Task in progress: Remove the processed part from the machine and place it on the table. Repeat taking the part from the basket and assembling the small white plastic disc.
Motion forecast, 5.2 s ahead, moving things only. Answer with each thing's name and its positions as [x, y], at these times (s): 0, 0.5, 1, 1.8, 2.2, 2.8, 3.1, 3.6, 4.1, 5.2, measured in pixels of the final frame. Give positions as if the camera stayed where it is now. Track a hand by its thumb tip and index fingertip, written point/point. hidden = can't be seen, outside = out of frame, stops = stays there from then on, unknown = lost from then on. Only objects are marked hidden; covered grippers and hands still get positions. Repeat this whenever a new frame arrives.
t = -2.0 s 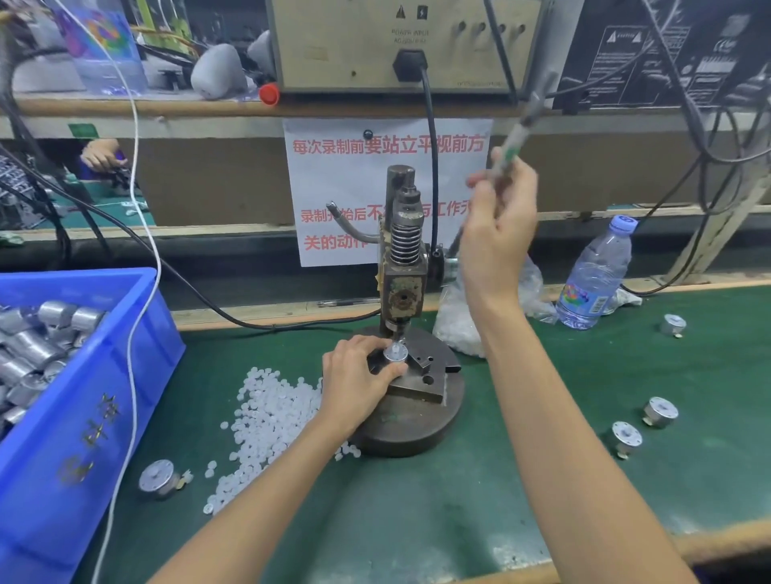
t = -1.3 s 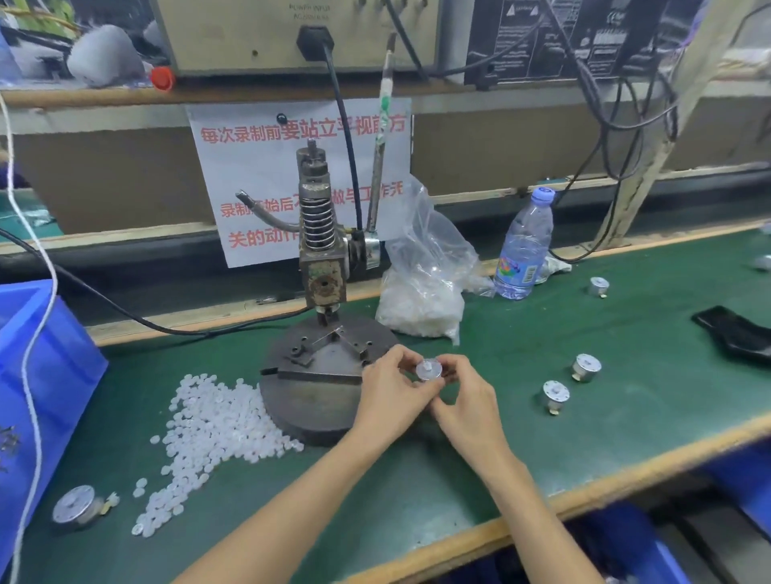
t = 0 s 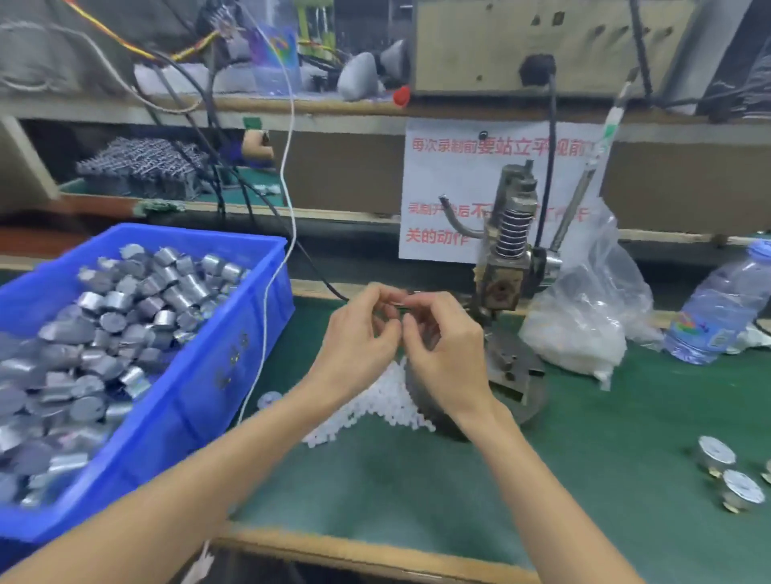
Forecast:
small silver motor: hidden hidden hidden [369, 396] [384, 420] [372, 432] [367, 432] [361, 436] [364, 433] [481, 346]
left hand: [396, 319]/[411, 302] [77, 414]/[79, 406] [60, 434]/[51, 417] [350, 385]/[357, 383] [355, 405]/[352, 408] [376, 460]/[367, 427] [376, 457]/[368, 419] [371, 457]/[371, 422] [369, 458]/[371, 416] [479, 358]/[468, 336]
right hand: [409, 316]/[404, 302] [93, 397]/[108, 384] [70, 419]/[80, 400] [370, 403]/[370, 385] [381, 426]/[385, 407] [386, 436]/[381, 427] [380, 436]/[375, 425] [377, 443]/[372, 425] [376, 444]/[371, 428] [485, 349]/[484, 355]

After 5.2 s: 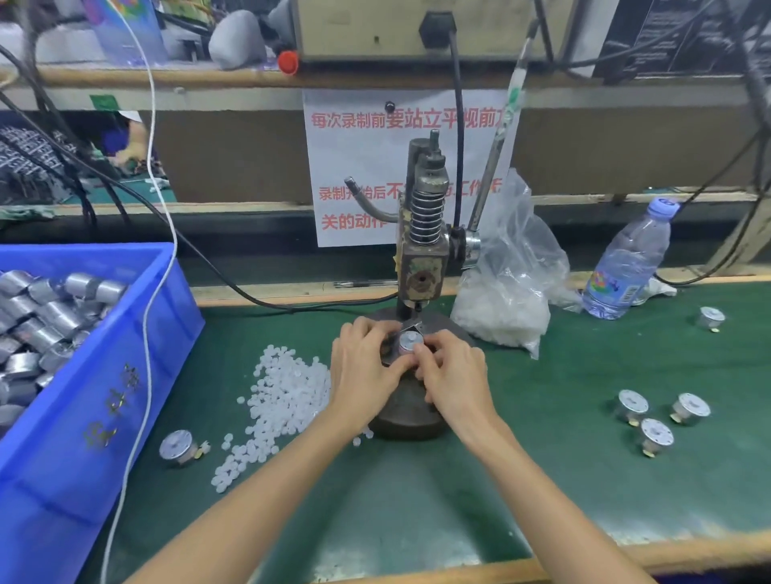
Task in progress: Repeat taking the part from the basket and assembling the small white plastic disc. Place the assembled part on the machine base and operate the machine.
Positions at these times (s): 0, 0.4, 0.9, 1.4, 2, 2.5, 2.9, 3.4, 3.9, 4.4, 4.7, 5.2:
metal press lever: [502, 132] [502, 132] [560, 216] [520, 132] [490, 152] stops
small silver motor: [410, 344] [411, 337] [411, 339] [412, 337] [542, 403] [617, 410] [612, 416] stops
small silver motor: hidden hidden hidden hidden hidden hidden hidden hidden hidden hidden outside [309, 413]
left hand: [414, 352]/[400, 329] [421, 342]/[407, 320] [422, 339]/[405, 319] [420, 339]/[406, 313] [526, 416]/[535, 398] [578, 429]/[588, 386] [477, 376]/[482, 367] [24, 348]/[35, 337] outside outside outside [271, 444]/[279, 427]
right hand: [418, 341]/[418, 347] [482, 254]/[475, 255] [533, 192]/[528, 216] [501, 148]/[505, 115] [527, 402]/[533, 397] [606, 406]/[613, 389] [488, 366]/[484, 356] [55, 361]/[61, 347] outside outside outside [299, 420]/[297, 401]

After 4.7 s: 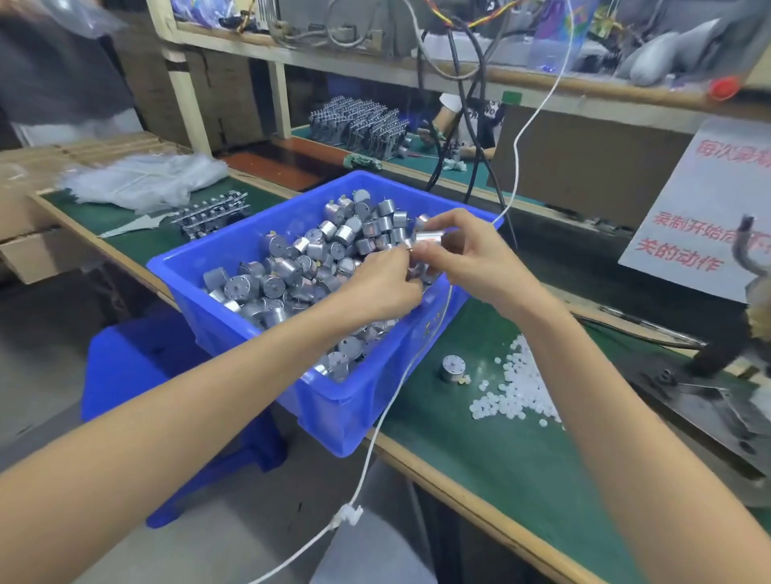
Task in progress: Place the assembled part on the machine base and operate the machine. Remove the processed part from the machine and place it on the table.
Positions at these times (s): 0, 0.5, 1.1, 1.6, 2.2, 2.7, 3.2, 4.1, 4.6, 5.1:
small silver motor: [430, 242] [587, 405] [597, 431] [582, 438] [581, 438] [580, 439] [576, 440] [694, 422] [711, 398] [710, 398]
left hand: [411, 276]/[416, 266] [526, 409]/[533, 400] [552, 416]/[558, 424] [550, 435]/[564, 427] [564, 443]/[567, 427] [565, 445]/[564, 442] [552, 444]/[567, 405] [710, 438]/[706, 404] [728, 413]/[709, 381] [729, 410]/[707, 378]
right hand: [411, 244]/[417, 234] [573, 405]/[581, 389] [589, 438]/[602, 419] [577, 442]/[577, 430] [578, 444]/[579, 429] [575, 444]/[574, 429] [572, 453]/[568, 428] [703, 453]/[691, 445] outside outside

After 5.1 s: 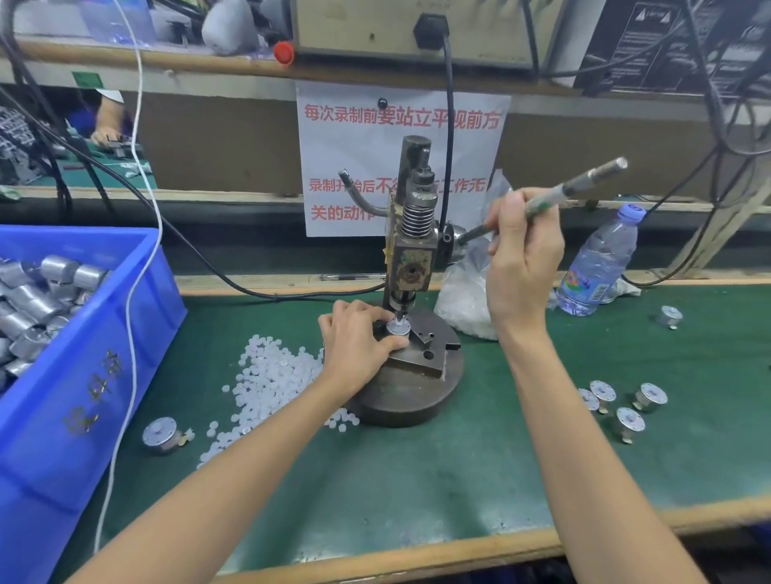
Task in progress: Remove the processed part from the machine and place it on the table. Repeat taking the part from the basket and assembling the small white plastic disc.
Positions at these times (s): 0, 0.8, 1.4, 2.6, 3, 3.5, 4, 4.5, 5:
metal press lever: [542, 202] [481, 138] stops
small silver motor: [398, 328] [453, 348] [608, 423] hidden hidden hidden hidden hidden hidden
small silver motor: hidden hidden hidden hidden hidden hidden [138, 304] [301, 415] [305, 417]
left hand: [409, 331]/[392, 311] [451, 362]/[448, 339] [578, 435]/[595, 416] outside outside outside [136, 358]/[145, 337] [262, 434]/[262, 425] [250, 444]/[267, 423]
right hand: [509, 190]/[499, 211] [447, 354]/[455, 346] [601, 420]/[604, 422] outside outside outside [125, 308]/[126, 299] [300, 420]/[297, 403] [308, 419]/[303, 402]

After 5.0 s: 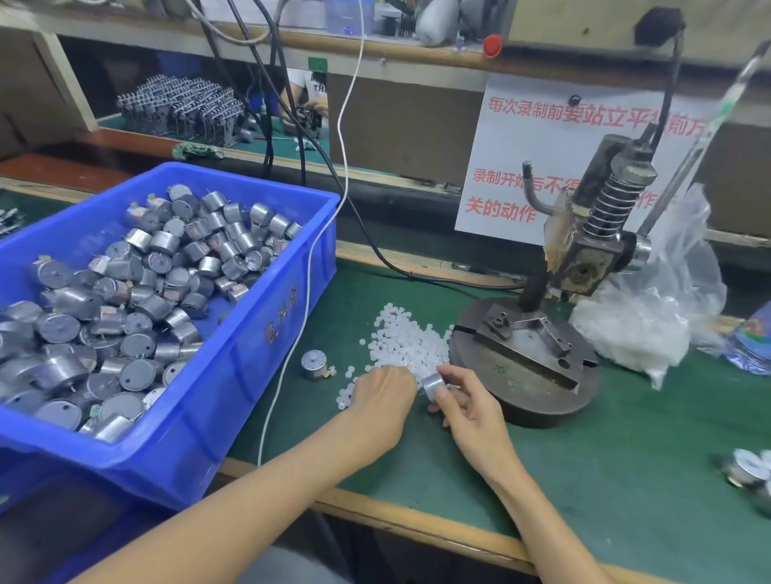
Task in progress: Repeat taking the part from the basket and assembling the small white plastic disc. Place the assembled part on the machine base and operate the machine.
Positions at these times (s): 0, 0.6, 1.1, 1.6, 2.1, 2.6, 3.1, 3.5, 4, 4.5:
metal press lever: [701, 142] [701, 142] [701, 142] [701, 142] [701, 142] [701, 142] [701, 142] [703, 143] outside [702, 163]
small silver motor: [434, 385] [434, 385] [431, 392] [427, 392] [419, 393] [466, 358] [534, 329] [536, 329] [534, 330] [542, 339]
left hand: [380, 394]/[395, 382] [398, 396]/[392, 400] [419, 397]/[423, 391] [415, 398]/[421, 396] [390, 401]/[417, 373] [470, 372]/[475, 339] [548, 338]/[540, 310] [549, 337]/[535, 315] [547, 337]/[530, 313] [557, 346]/[540, 320]
right hand: [435, 389]/[435, 372] [435, 387]/[435, 370] [432, 394]/[430, 381] [427, 393]/[425, 383] [419, 405]/[412, 383] [471, 363]/[473, 346] [598, 339]/[585, 325] [697, 140]/[706, 123] [749, 217]/[733, 235] [648, 258]/[649, 240]

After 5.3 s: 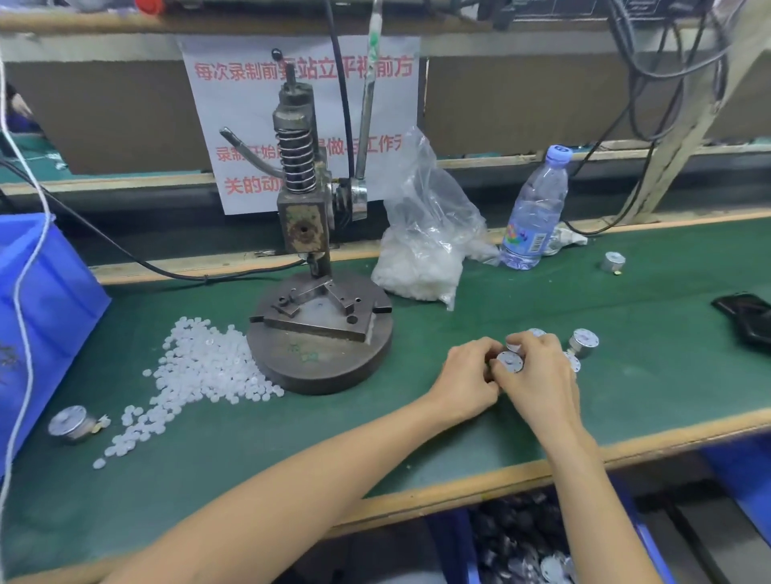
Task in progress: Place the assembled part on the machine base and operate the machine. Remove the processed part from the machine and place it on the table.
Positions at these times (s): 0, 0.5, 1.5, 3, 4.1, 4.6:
small silver motor: [508, 362] hidden hidden hidden [465, 371] [465, 371]
small silver motor: hidden hidden hidden [152, 352] [227, 391] [221, 403]
left hand: [491, 377]/[501, 354] [416, 341]/[430, 304] outside [109, 396]/[131, 343] [213, 411]/[209, 414] [196, 411]/[201, 406]
right hand: [497, 362]/[505, 344] [429, 307]/[430, 299] outside [123, 375]/[131, 340] [229, 399]/[218, 379] [219, 412]/[209, 391]

